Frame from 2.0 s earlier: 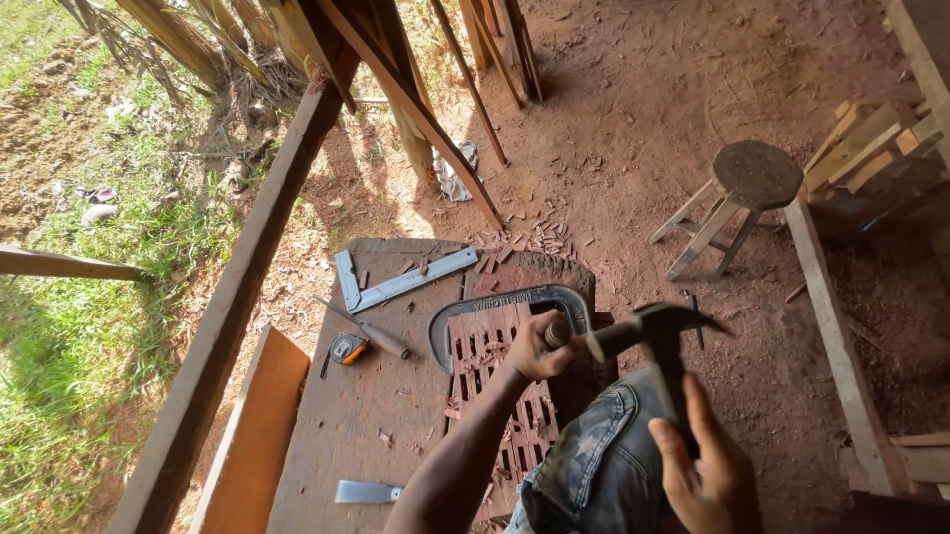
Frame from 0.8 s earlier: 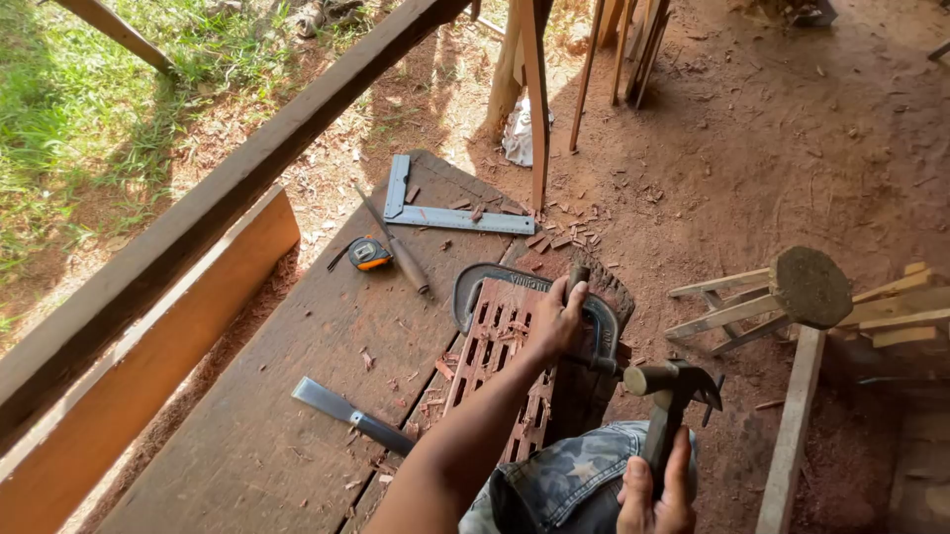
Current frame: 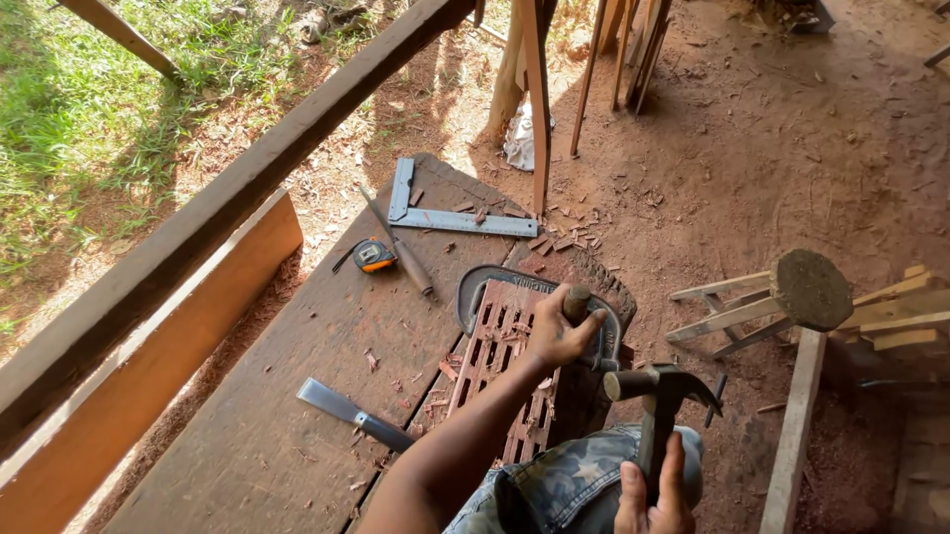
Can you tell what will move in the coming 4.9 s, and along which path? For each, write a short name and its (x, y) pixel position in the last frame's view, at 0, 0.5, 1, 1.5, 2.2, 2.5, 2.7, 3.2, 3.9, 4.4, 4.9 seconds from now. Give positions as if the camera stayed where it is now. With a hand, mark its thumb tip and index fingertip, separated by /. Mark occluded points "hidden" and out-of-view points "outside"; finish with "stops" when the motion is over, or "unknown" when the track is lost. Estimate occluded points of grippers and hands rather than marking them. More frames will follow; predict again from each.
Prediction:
claw hammer: (658, 430) (660, 426) (654, 436) (647, 435) (644, 440) (646, 437) (644, 437) (633, 437) (623, 449) (661, 453) (673, 454)
wooden-handled chisel: (568, 314) (575, 296) (584, 316) (560, 320) (577, 309) (580, 301) (580, 301) (584, 300) (589, 311) (522, 302) (489, 393)
left hand: (603, 312)/(595, 306) (596, 295)/(591, 289) (610, 315)/(604, 301) (592, 321)/(579, 321) (607, 314)/(601, 310) (604, 299)/(598, 299) (599, 301)/(596, 301) (609, 300)/(605, 297) (607, 273)/(604, 288) (534, 315)/(527, 293) (516, 403)/(503, 406)
right hand: (628, 474)/(672, 444) (631, 466)/(676, 435) (625, 478)/(669, 447) (619, 481)/(665, 448) (618, 481)/(661, 450) (621, 480)/(666, 447) (620, 476)/(664, 447) (611, 480)/(651, 448) (607, 487)/(648, 453) (632, 496)/(678, 463) (644, 498)/(694, 465)

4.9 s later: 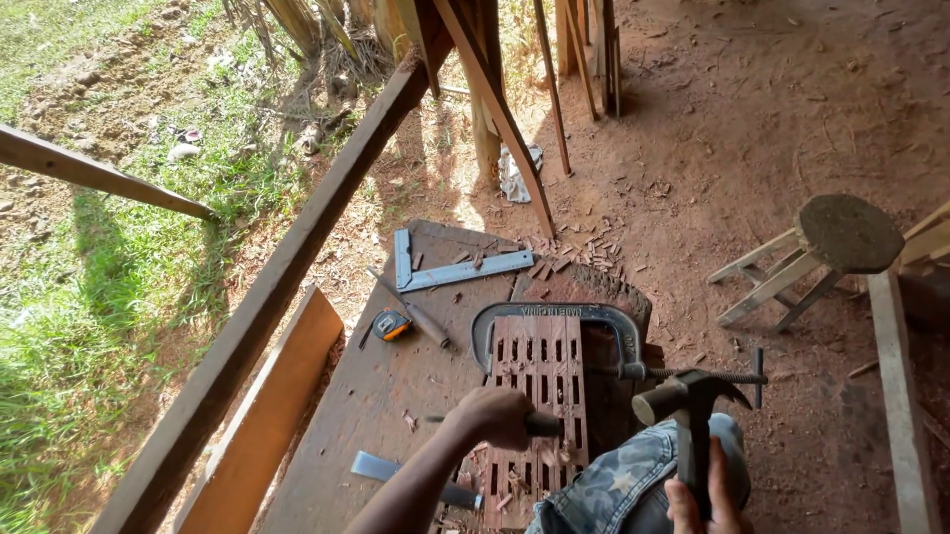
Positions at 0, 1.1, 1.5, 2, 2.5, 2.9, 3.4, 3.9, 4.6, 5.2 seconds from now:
claw hammer: (693, 438) (685, 447) (679, 451) (687, 457) stops
wooden-handled chisel: (505, 423) (497, 448) (492, 490) (514, 353) (555, 323) (563, 322) (549, 305) (571, 327) (585, 320) (584, 329)
left hand: (531, 426)/(522, 432) (514, 453)/(519, 451) (499, 502)/(516, 509) (548, 357)/(541, 337) (586, 311)/(572, 322) (598, 323)/(587, 324) (583, 293)/(571, 290) (608, 325)/(602, 324) (619, 324)/(613, 320) (612, 339)/(605, 334)
right hand: (676, 490)/(716, 444) (664, 499)/(703, 457) (657, 500)/(697, 455) (670, 499)/(704, 447) (664, 495)/(700, 449) (667, 495)/(702, 447) (664, 496)/(700, 449) stops

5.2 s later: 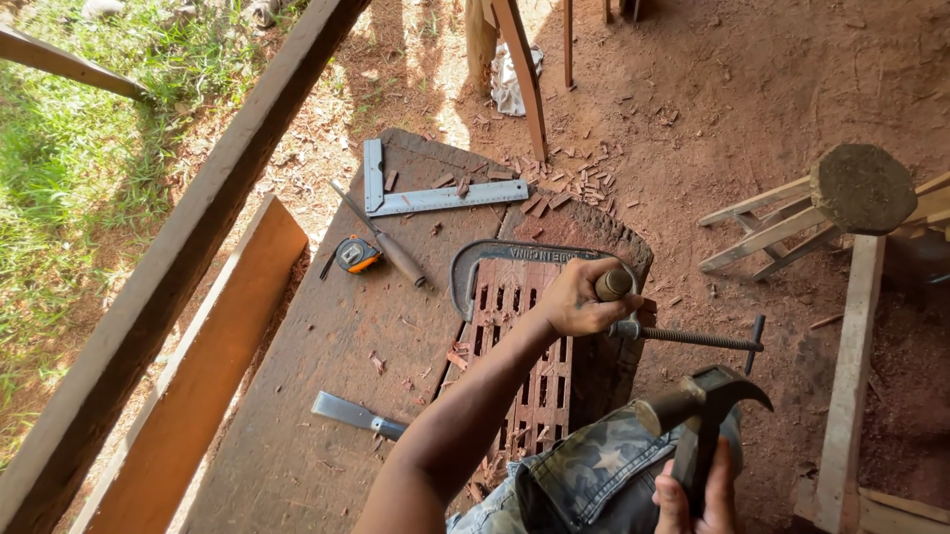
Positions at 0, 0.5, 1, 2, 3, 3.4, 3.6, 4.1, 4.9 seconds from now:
claw hammer: (698, 439) (723, 476) (719, 424) (801, 479) (640, 352) (746, 380) (746, 382) (742, 380) (744, 389)
wooden-handled chisel: (604, 291) (566, 276) (584, 288) (584, 298) (573, 299) (596, 270) (587, 225) (589, 391) (577, 299)
left hand: (636, 306)/(628, 298) (605, 279)/(583, 285) (622, 291)/(600, 293) (613, 318)/(619, 304) (610, 302)/(625, 273) (636, 251)/(631, 273) (621, 181)/(611, 214) (622, 377)/(606, 397) (617, 286)/(604, 288)
right hand: (665, 481)/(719, 434) (740, 467)/(708, 469) (684, 476)/(746, 412) (835, 447)/(890, 436) (640, 399)/(666, 339) (719, 427)/(759, 383) (719, 427)/(760, 382) (715, 426)/(755, 382) (714, 434)/(757, 393)

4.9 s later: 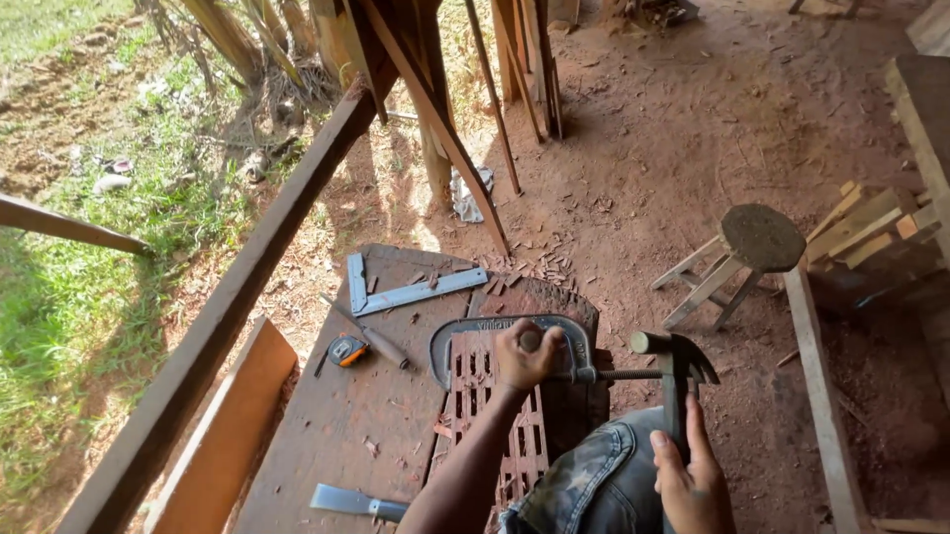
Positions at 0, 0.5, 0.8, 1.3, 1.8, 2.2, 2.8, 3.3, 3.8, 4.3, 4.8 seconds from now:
claw hammer: (675, 395) (686, 396) (682, 394) (683, 396) (545, 354) (656, 333) (681, 345) (634, 379) (636, 381) (645, 388) (647, 390)
wooden-handled chisel: (528, 346) (507, 346) (489, 344) (481, 345) (510, 368) (520, 350) (537, 352) (524, 295) (539, 408) (504, 291) (506, 316)
left hand: (558, 328)/(549, 332) (537, 335)/(528, 344) (518, 332)/(511, 345) (510, 336)/(505, 345) (537, 348)/(532, 351) (550, 346)/(548, 338) (563, 346)/(565, 337) (544, 293)/(537, 297) (551, 419)/(553, 414) (533, 284)/(515, 277) (532, 302)/(522, 309)
right hand: (659, 439)/(688, 397) (675, 446)/(698, 399) (674, 446)/(695, 395) (671, 446)/(697, 394) (570, 410)/(570, 352) (630, 414)/(670, 342) (642, 414)/(684, 353) (630, 435)/(653, 378) (624, 433)/(650, 385) (633, 438)/(664, 392) (635, 447)/(664, 400)

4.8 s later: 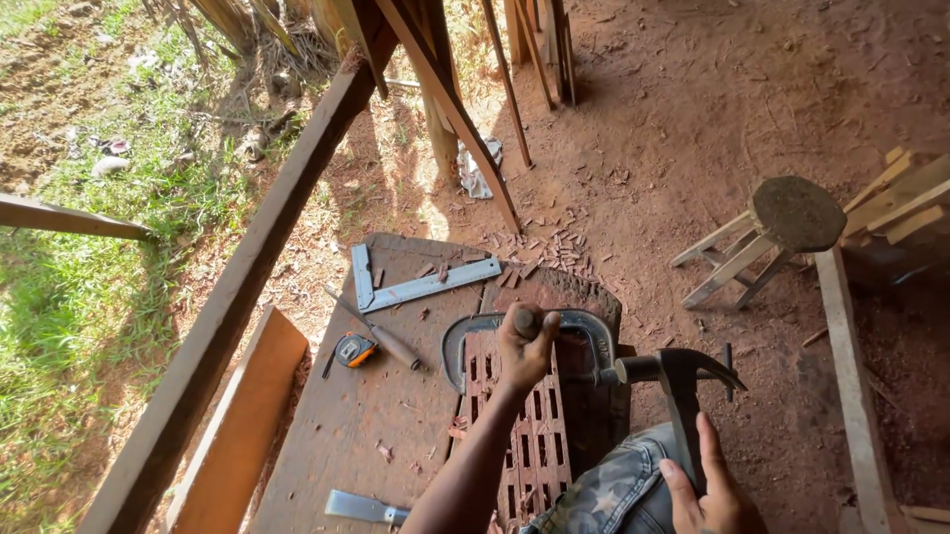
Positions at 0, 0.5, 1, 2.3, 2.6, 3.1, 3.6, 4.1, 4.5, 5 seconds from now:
claw hammer: (684, 411) (690, 417) (696, 419) (703, 419) stops
wooden-handled chisel: (527, 329) (527, 306) (532, 305) (539, 311) (538, 305) (550, 305) (566, 286) (535, 295) (552, 293) (561, 353)
left hand: (556, 314)/(545, 320) (550, 295)/(546, 290) (555, 298)/(554, 291) (571, 300)/(559, 313) (572, 293)/(560, 306) (583, 294)/(567, 307) (596, 275)/(587, 279) (567, 280)/(557, 292) (585, 281)/(570, 292) (589, 344)/(576, 346)
right hand: (670, 474)/(703, 422) (671, 480)/(706, 426) (676, 480)/(712, 427) (684, 482)/(720, 431) (682, 482)/(719, 431) (682, 480)/(721, 430) (681, 476)/(720, 425) (680, 479)/(720, 429) (680, 476)/(719, 424) (683, 482)/(722, 432)

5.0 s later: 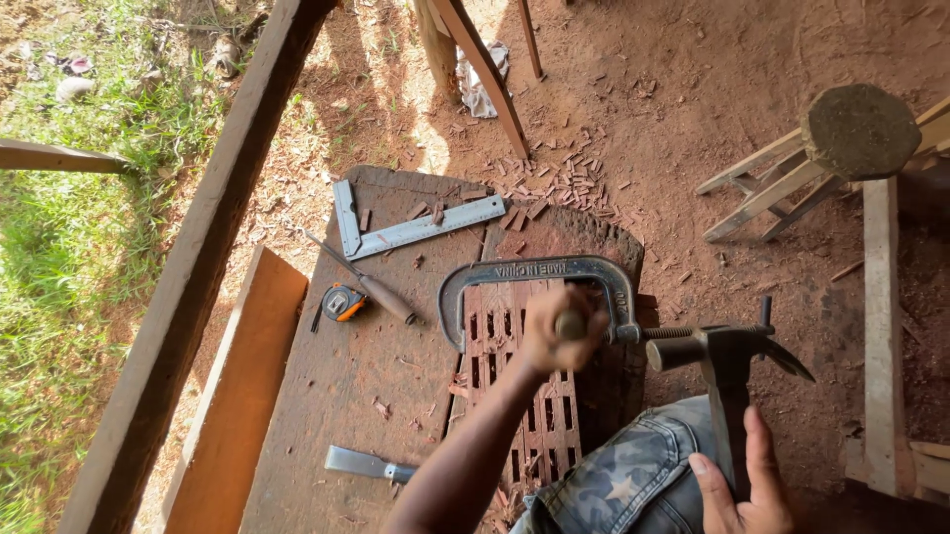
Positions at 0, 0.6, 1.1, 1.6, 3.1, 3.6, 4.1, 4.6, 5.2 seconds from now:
claw hammer: (729, 400) (753, 421) (750, 422) (745, 374) (622, 363) (819, 368) (634, 379) (690, 388) (681, 385)
wooden-handled chisel: (568, 325) (560, 366) (569, 365) (567, 316) (569, 300) (558, 296) (557, 294) (561, 389) (550, 267)
left hand: (602, 315)/(586, 317) (601, 383)/(586, 376) (607, 373)/(591, 366) (600, 302)/(590, 307) (603, 298)/(592, 298) (598, 291)/(579, 297) (595, 297)/(577, 299) (597, 379)/(567, 378) (558, 231)/(562, 232)
right hand: (698, 466)/(748, 416) (701, 481)/(752, 435) (705, 481)/(744, 434) (711, 456)/(773, 399) (649, 441)/(666, 409) (711, 486)/(795, 429) (646, 473)/(670, 409) (673, 484)/(710, 428) (664, 476)/(700, 426)

